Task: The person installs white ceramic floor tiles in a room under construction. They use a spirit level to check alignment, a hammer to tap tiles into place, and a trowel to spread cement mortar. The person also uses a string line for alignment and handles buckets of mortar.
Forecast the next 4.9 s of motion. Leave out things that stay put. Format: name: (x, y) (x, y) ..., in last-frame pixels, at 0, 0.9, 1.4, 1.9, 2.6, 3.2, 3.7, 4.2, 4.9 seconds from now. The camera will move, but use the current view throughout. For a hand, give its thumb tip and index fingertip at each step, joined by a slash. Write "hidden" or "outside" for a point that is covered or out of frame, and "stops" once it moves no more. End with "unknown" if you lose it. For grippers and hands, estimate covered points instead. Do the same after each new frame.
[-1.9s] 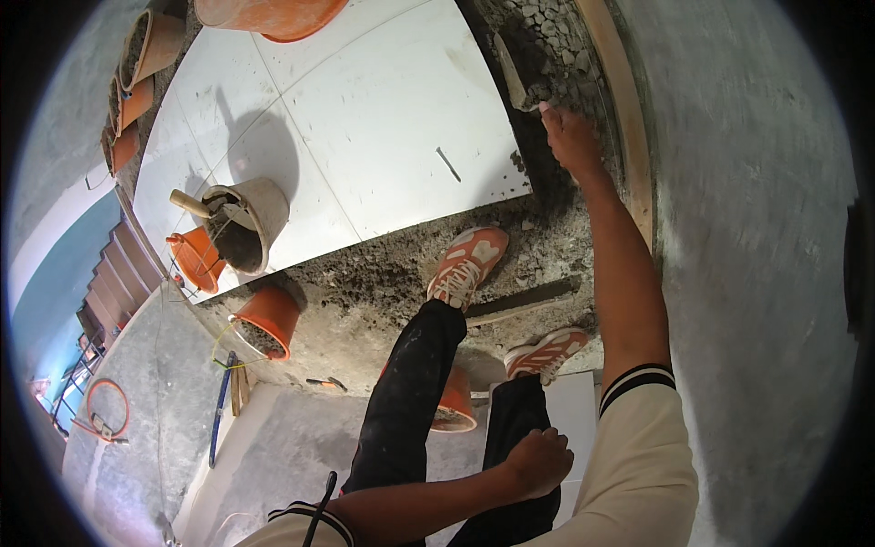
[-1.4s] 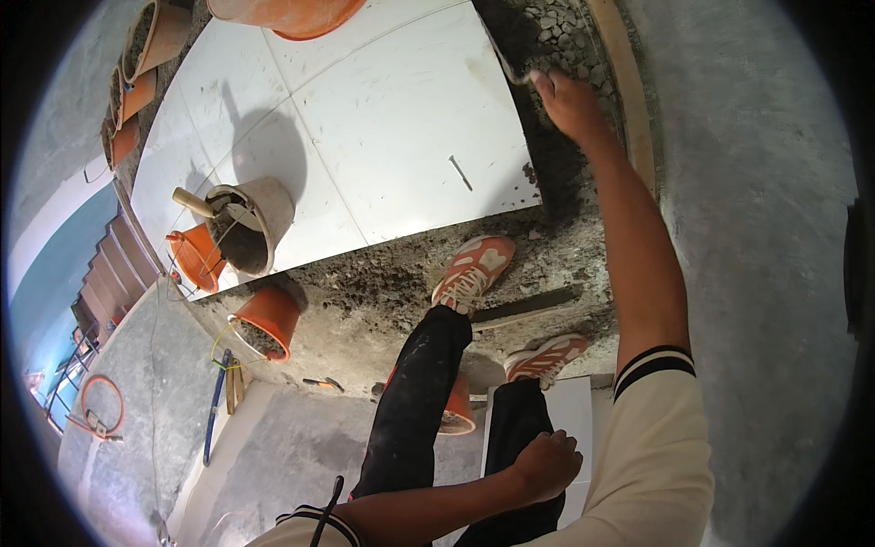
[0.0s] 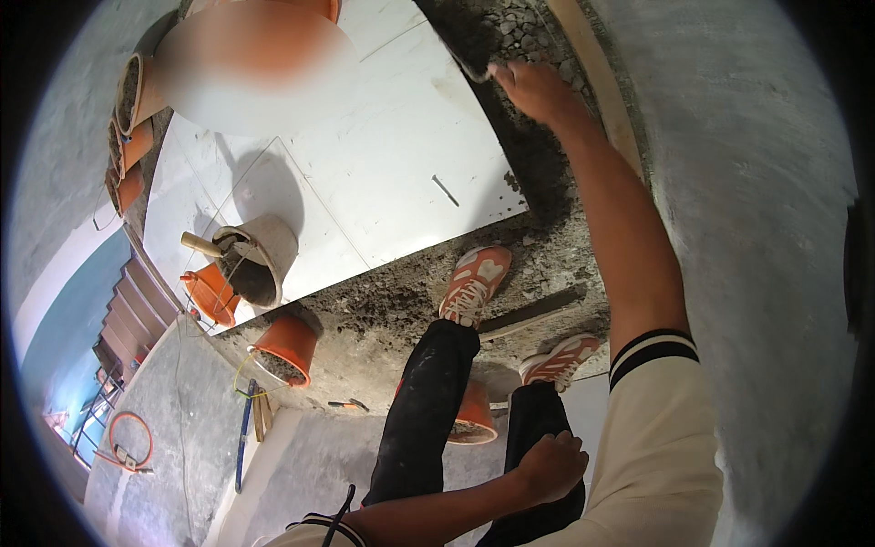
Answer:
steel trowel with wooden handle: (472, 72) (518, 158) (544, 226) (517, 107) (448, 28) (450, 37) (535, 196) (536, 181) (535, 106)
right hand: (493, 66)/(516, 81) (540, 158)/(555, 168) (567, 235)/(573, 236) (550, 135)/(564, 118) (477, 35)/(491, 18) (481, 47)/(496, 27) (555, 211)/(563, 188) (562, 202)/(574, 188) (556, 126)/(568, 102)

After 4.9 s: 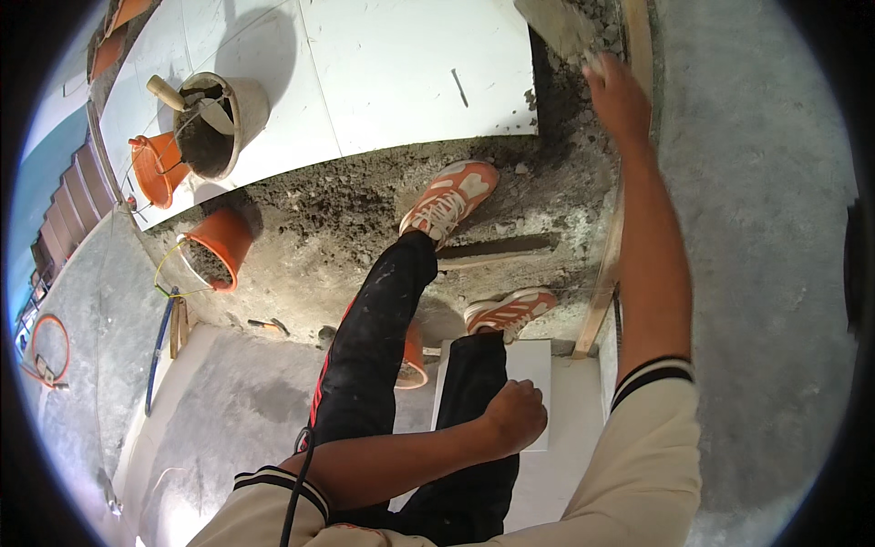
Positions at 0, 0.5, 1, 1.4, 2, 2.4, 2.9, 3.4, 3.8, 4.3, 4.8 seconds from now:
steel trowel with wooden handle: (574, 45) (582, 170) (597, 213) (604, 191) (625, 362) (652, 452) (688, 481) (660, 486) outside (227, 383) (94, 279)
left hand: (527, 424)/(522, 418) (525, 425)/(522, 419) (528, 425)/(524, 421) (546, 415)/(541, 411) (396, 346)/(393, 330) (371, 426)/(376, 418) (393, 451)/(414, 441) (363, 456)/(380, 445) (332, 458)/(344, 445) (325, 444)/(336, 437) (256, 447)/(264, 442)
right hand: (590, 67)/(604, 54) (591, 198)/(602, 184) (584, 248)/(606, 243) (580, 211)/(602, 212) (603, 395)/(625, 377) (635, 469)/(645, 465) (668, 494)/(680, 482) (650, 495)/(658, 494) outside (277, 426)/(282, 409) (99, 301)/(96, 280)

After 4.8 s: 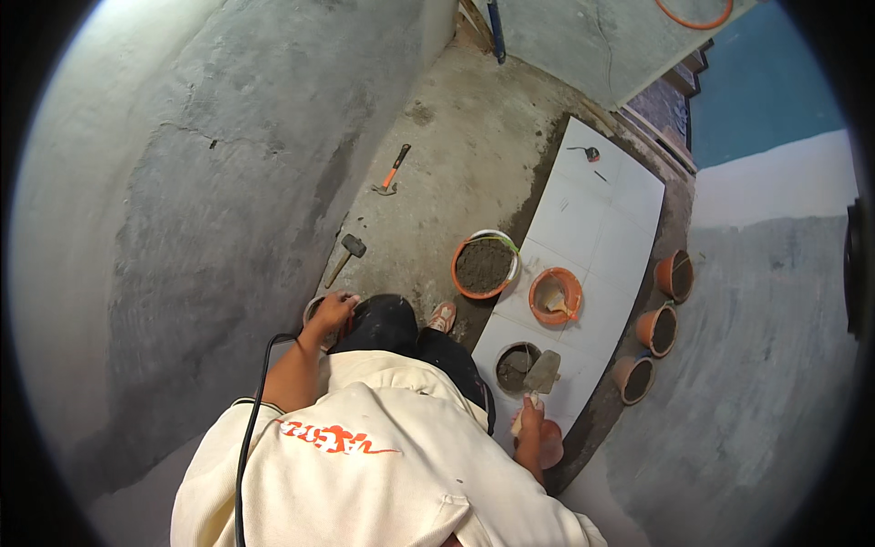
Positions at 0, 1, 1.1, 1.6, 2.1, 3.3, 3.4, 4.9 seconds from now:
steel trowel with wooden handle: (537, 384) (441, 127) (432, 117) (440, 148) (437, 139) (438, 131) (439, 130) (452, 58)
handful of grey rubble stones: hidden hidden hidden (475, 143) (412, 102) (434, 84) (439, 81) (517, 185)
left hand: (360, 299)/(358, 303) (441, 127)/(448, 147) (429, 120)/(444, 129) (442, 148)/(449, 151) (438, 138)/(446, 139) (436, 131)/(442, 131) (437, 130)/(443, 130) (456, 57)/(449, 67)
right hand: (525, 396)/(527, 402) (446, 132)/(451, 142) (440, 121)/(443, 131) (468, 148)/(473, 145) (416, 104)/(418, 99) (425, 88)/(428, 91) (427, 85)/(432, 87) (526, 182)/(523, 185)

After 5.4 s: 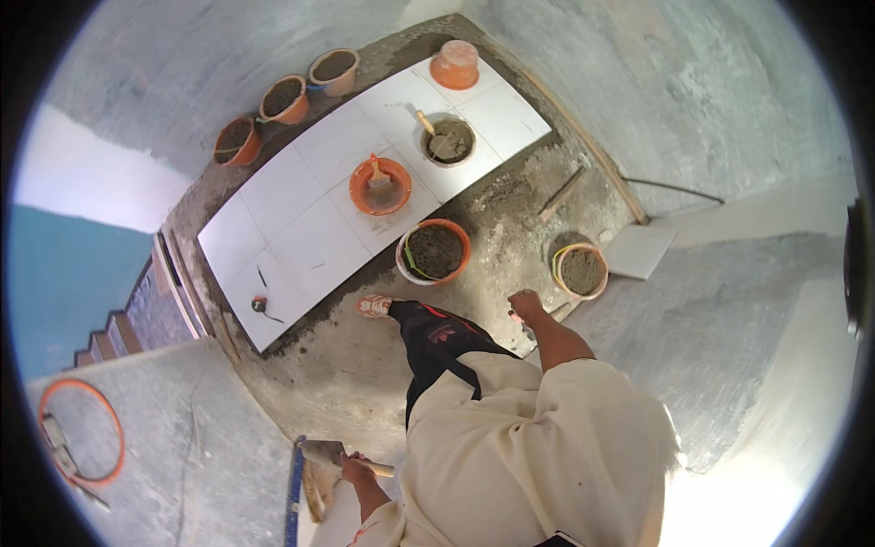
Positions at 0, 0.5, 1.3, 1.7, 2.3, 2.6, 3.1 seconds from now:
steel trowel with wooden handle: (342, 458) (309, 417) (346, 443) (347, 442) (360, 442) (361, 443) (392, 435)
handful of grey rubble stones: (520, 319) (505, 304) (502, 298) (491, 295) (462, 259) (421, 17) hidden
left hand: (349, 438)/(361, 441) (312, 414)/(324, 421) (348, 439)/(357, 446) (347, 439)/(357, 444) (361, 441)/(371, 444) (359, 441)/(371, 443) (392, 434)/(409, 432)
right hand: (521, 297)/(524, 292) (504, 286)/(505, 288) (500, 281)/(501, 283) (490, 276)/(491, 278) (458, 236)/(457, 240) (426, 30)/(436, 33) (437, 270)/(442, 257)

